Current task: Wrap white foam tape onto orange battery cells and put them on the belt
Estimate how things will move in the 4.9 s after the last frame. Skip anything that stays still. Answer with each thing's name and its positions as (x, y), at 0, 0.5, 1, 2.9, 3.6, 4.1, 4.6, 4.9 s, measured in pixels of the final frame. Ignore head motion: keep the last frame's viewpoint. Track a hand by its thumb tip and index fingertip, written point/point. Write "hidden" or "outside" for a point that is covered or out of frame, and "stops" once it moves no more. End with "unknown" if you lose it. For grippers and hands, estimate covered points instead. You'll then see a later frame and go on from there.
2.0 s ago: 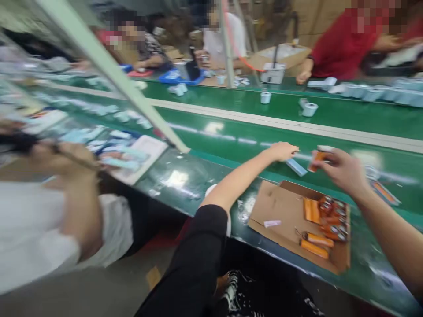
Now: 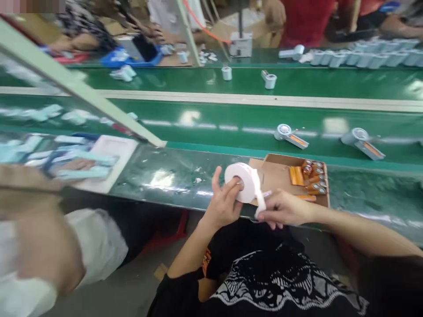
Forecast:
white foam tape roll: (239, 182) (214, 189) (241, 196) (208, 190) stops
light blue fan housing: hidden (147, 121) (147, 121) (147, 121) (135, 118) (214, 118) (246, 123) (249, 127)
orange battery cell: (303, 198) (300, 199) (286, 188) (309, 189) (296, 193) (289, 195) stops
left hand: (237, 196)/(243, 187) (223, 202)/(220, 190) (240, 210)/(246, 202) (205, 170)/(200, 159) (161, 120)/(158, 117) (222, 129)/(225, 123) (238, 130)/(241, 127) (241, 131)/(242, 129)
right hand: (254, 225)/(266, 230) (297, 194)/(299, 196) (294, 190)/(288, 179) (297, 195)/(313, 184) unknown

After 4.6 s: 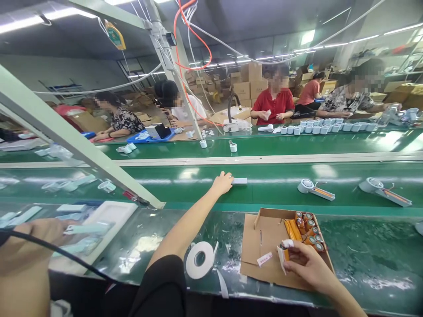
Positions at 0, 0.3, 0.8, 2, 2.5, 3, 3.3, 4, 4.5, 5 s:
white foam tape roll: (200, 260) (200, 260) (200, 260) (200, 260) (201, 256) (214, 260) (225, 263) (234, 269) (255, 286) (257, 279)
light blue fan housing: (237, 180) (240, 183) (261, 189) (267, 189) (276, 191) stops
orange battery cell: (286, 254) (285, 254) (300, 231) hidden (284, 198) stops
orange battery cell: (308, 270) (308, 270) (308, 270) (308, 270) (308, 270) (308, 270) (308, 270) (298, 266) (280, 268) (286, 260)
left hand: (231, 186)/(233, 183) (234, 187)/(234, 184) (255, 192)/(252, 188) (266, 181)/(267, 183) (206, 270)/(213, 256) unknown
right hand: (282, 263)/(280, 248) (283, 264)/(279, 250) (290, 234)/(287, 220) (267, 196)/(268, 196) (311, 231)/(306, 235) (269, 279)/(272, 293) outside (300, 266)/(292, 261) (274, 271)/(278, 269) (277, 262)/(283, 248)

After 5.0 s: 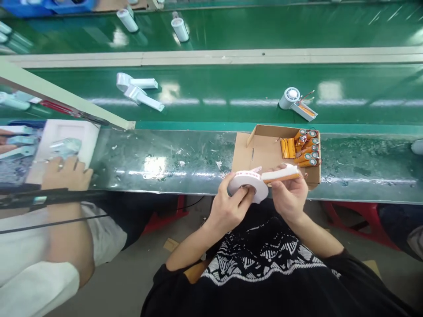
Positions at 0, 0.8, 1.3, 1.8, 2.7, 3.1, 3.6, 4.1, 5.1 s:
white foam tape roll: (248, 187) (198, 170) (198, 170) (198, 170) hidden hidden (197, 170) (194, 170) (234, 183)
light blue fan housing: (142, 97) (139, 89) (149, 93) (250, 110) (254, 101) (261, 108) (268, 101) stops
orange battery cell: (283, 176) hidden hidden (280, 170) (276, 134) (274, 112) stops
orange battery cell: hidden hidden hidden hidden hidden hidden hidden (293, 149) (261, 167)
left hand: (249, 193)/(253, 190) (159, 114)/(161, 98) (157, 107)/(156, 97) (239, 101)/(237, 95) (254, 98)/(255, 102) (255, 98)/(260, 94) (199, 161)/(201, 158) (196, 184)/(196, 177) (234, 193)/(240, 188)

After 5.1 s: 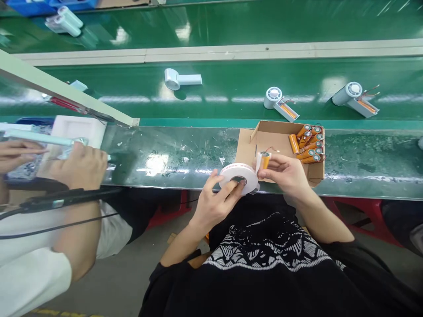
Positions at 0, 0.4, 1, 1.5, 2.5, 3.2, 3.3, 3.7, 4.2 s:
white foam tape roll: (238, 179) (228, 180) (193, 167) stops
light blue fan housing: (181, 79) (181, 79) (188, 73) (209, 85) (257, 104) (258, 97) (258, 96) (266, 102) (265, 95)
orange battery cell: (265, 162) (277, 151) (296, 158) (309, 159) (271, 85) (261, 104) (260, 104) (271, 105) hidden
left hand: (238, 189)/(244, 183) (236, 188)/(234, 181) (192, 84)/(185, 68) (202, 93)/(198, 94) (248, 110)/(249, 112) (258, 94)/(258, 95) (258, 94)/(259, 95) unknown
right hand: (255, 175)/(255, 163) (274, 155)/(291, 131) (285, 166)/(301, 160) (279, 177)/(282, 170) (262, 100)/(263, 88) (258, 114)/(261, 107) (258, 113)/(262, 107) (268, 103)/(274, 110) unknown

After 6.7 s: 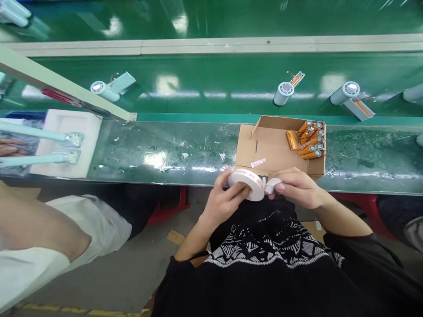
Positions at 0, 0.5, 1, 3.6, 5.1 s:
white foam tape roll: (247, 184) (203, 163) (220, 171) (189, 155) (193, 153)
light blue fan housing: (112, 87) (112, 87) (112, 87) hidden (279, 87)
orange battery cell: (291, 140) (291, 140) (304, 128) hidden (293, 89)
left hand: (238, 188)/(248, 188) (217, 172)/(212, 168) (231, 179)/(229, 176) unknown
right hand: (276, 187)/(271, 198) (265, 213)/(256, 209) (291, 144)/(292, 139) unknown

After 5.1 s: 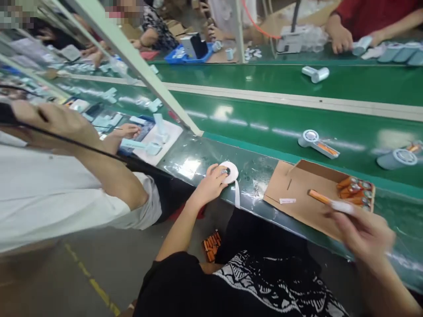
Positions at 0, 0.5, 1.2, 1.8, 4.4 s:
white foam tape roll: (228, 173) (230, 185) (270, 208) (269, 207) (239, 176)
orange battery cell: (320, 197) (320, 197) (322, 203) (341, 207) hidden
left hand: (226, 186)/(230, 180) (237, 194)/(242, 187) (260, 212)/(277, 210) (259, 212)/(276, 208) (160, 143)/(150, 140)

